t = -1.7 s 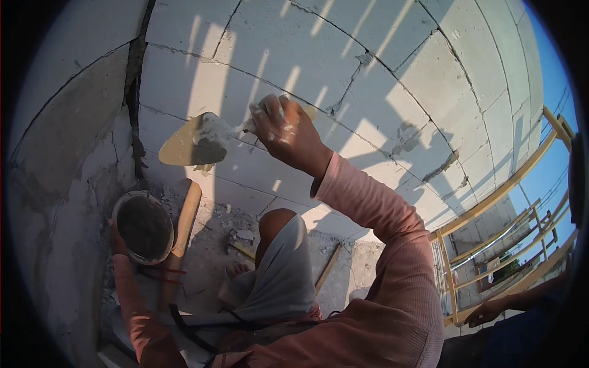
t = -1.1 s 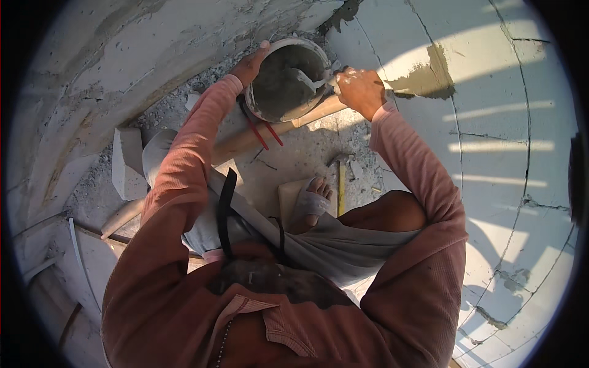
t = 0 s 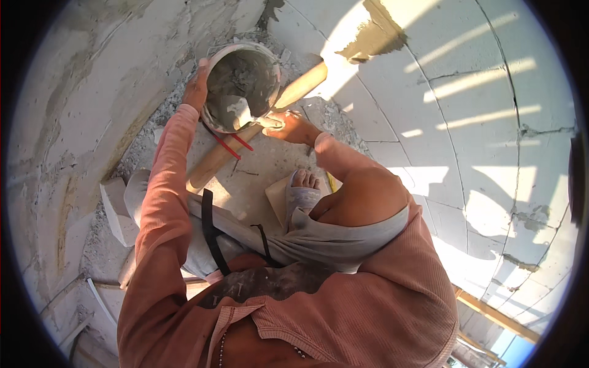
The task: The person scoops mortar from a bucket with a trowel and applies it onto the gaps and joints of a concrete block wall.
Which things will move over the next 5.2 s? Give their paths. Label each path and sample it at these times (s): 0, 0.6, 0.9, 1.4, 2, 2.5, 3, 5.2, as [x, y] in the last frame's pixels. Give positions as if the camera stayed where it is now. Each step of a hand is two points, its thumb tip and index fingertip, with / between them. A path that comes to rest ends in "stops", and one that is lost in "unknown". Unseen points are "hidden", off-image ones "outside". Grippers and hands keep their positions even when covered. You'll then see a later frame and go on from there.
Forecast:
pointed trowel with wooden handle: [244, 115] [406, 144] [481, 221] [526, 262] hidden hidden hidden hidden
right hand: [271, 129]/[271, 116] [394, 168]/[391, 157] [460, 231]/[460, 214] [511, 269]/[518, 241] unknown

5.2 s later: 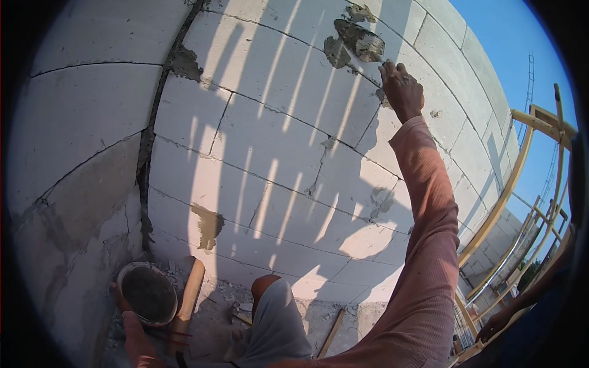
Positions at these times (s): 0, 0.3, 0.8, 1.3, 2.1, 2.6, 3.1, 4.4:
pointed trowel with wooden handle: [371, 49] [384, 26] [368, 28] [360, 34] [177, 262] [166, 279] [171, 310] [203, 54]
right hand: [382, 67]/[390, 66] [393, 39]/[401, 40] [380, 39]/[383, 47] [368, 45]/[372, 60] [198, 259]/[194, 248] [180, 267]/[180, 264] [183, 297]/[182, 290] [210, 57]/[207, 64]

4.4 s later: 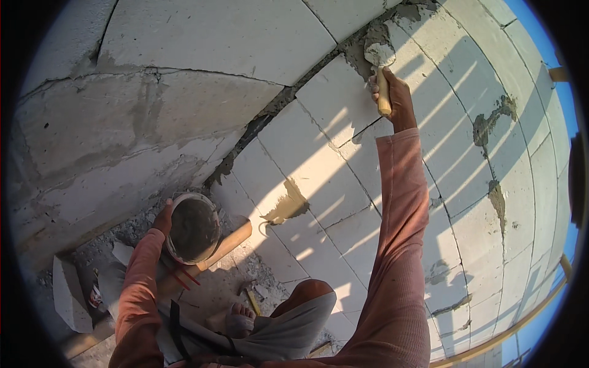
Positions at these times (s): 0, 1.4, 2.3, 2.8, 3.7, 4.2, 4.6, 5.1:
pointed trowel with wooden handle: [380, 58] [391, 65] [217, 237] [212, 236] [220, 241] [211, 238] [195, 248] [237, 226]
left hand: [169, 199]/[171, 204] [173, 204]/[172, 205] [169, 202]/[176, 207] [172, 205]/[175, 206] [172, 202]/[173, 201] [171, 201]/[172, 200] [172, 203]/[173, 198] [186, 200]/[183, 192]
right hand: [386, 65]/[378, 69] [406, 78]/[402, 92] [246, 243]/[248, 224] [228, 234]/[232, 227] [241, 256]/[241, 248] [231, 239]/[233, 229] [215, 261]/[218, 252] [248, 250]/[249, 252]

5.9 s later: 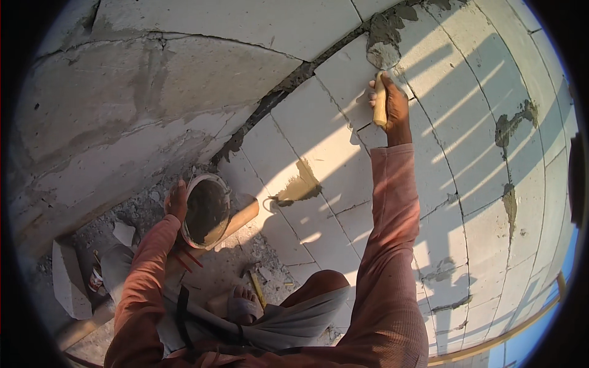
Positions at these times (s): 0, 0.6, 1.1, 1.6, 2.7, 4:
pointed trowel with wooden handle: [383, 58] [412, 53] [433, 45] [423, 34] [422, 89] [233, 246]
small mortar bucket: [206, 211] [203, 210] [206, 209] [208, 209] [204, 202] [195, 203]
left hand: [182, 181]/[184, 179] [175, 180]/[180, 180] [181, 181]/[183, 180] [182, 178]/[187, 180] [177, 180]/[178, 178] [153, 179]/[164, 182]
right hand: [387, 71]/[380, 75] [422, 72]/[425, 84] [444, 53]/[452, 72] [422, 40]/[421, 53] [427, 102]/[425, 117] [250, 269]/[255, 259]

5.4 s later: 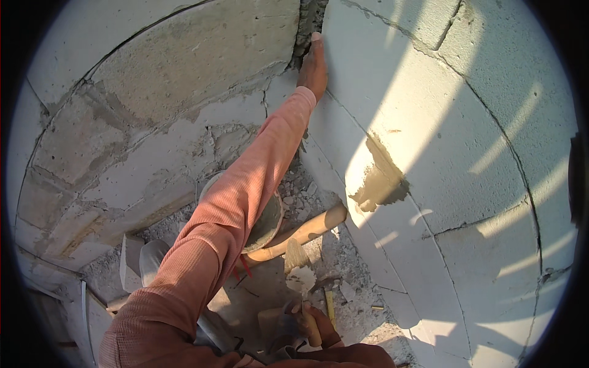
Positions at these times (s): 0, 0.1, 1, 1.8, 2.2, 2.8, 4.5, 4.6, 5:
pointed trowel with wooden handle: [300, 278] [301, 280] [307, 282] [298, 229] [255, 222] [279, 222] [278, 36] [301, 33] [284, 72]
small mortar bucket: [253, 216] [253, 216] [253, 216] [235, 210] [248, 206] [256, 205] [249, 203] [254, 202] [252, 207]
left hand: [312, 34]/[315, 42] [311, 30]/[314, 36] [319, 31]/[329, 31] [204, 189]/[197, 178] [210, 200]/[214, 193] [216, 196]/[223, 189] [211, 197]/[218, 195] stops
right hand: [310, 301]/[295, 309] [308, 304]/[295, 311] [309, 304]/[297, 310] [317, 259]/[321, 239] [273, 223]/[285, 216] [283, 245]/[278, 247] [269, 63]/[280, 61] [289, 62]/[303, 60] [280, 85]/[280, 82]

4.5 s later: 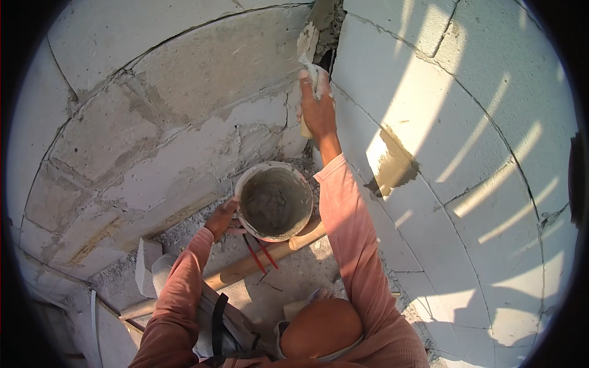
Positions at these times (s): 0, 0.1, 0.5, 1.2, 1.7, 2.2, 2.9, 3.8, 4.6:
pointed trowel with wooden handle: [308, 48] [325, 46] [313, 79] [321, 204] [307, 220] [295, 220] [357, 70] [376, 42] [362, 24]
small mortar bucket: [273, 201] [278, 200] [277, 205] [295, 211] [295, 211] [295, 209] [292, 207] [297, 207] [304, 206]
left hand: [238, 195]/[242, 195] [241, 194]/[246, 194] [239, 198]/[243, 196] [264, 201]/[267, 184] [263, 198]/[266, 184] [261, 195]/[264, 183] [255, 189]/[263, 182] [260, 188]/[268, 179] [270, 186]/[277, 179]
right hand: [303, 71]/[308, 70] [317, 71]/[326, 70] [312, 90]/[308, 88] [333, 235]/[341, 218] [334, 220]/[329, 210] [314, 237]/[318, 223] [376, 105]/[384, 113] [402, 63]/[411, 80] [368, 39]/[362, 48]

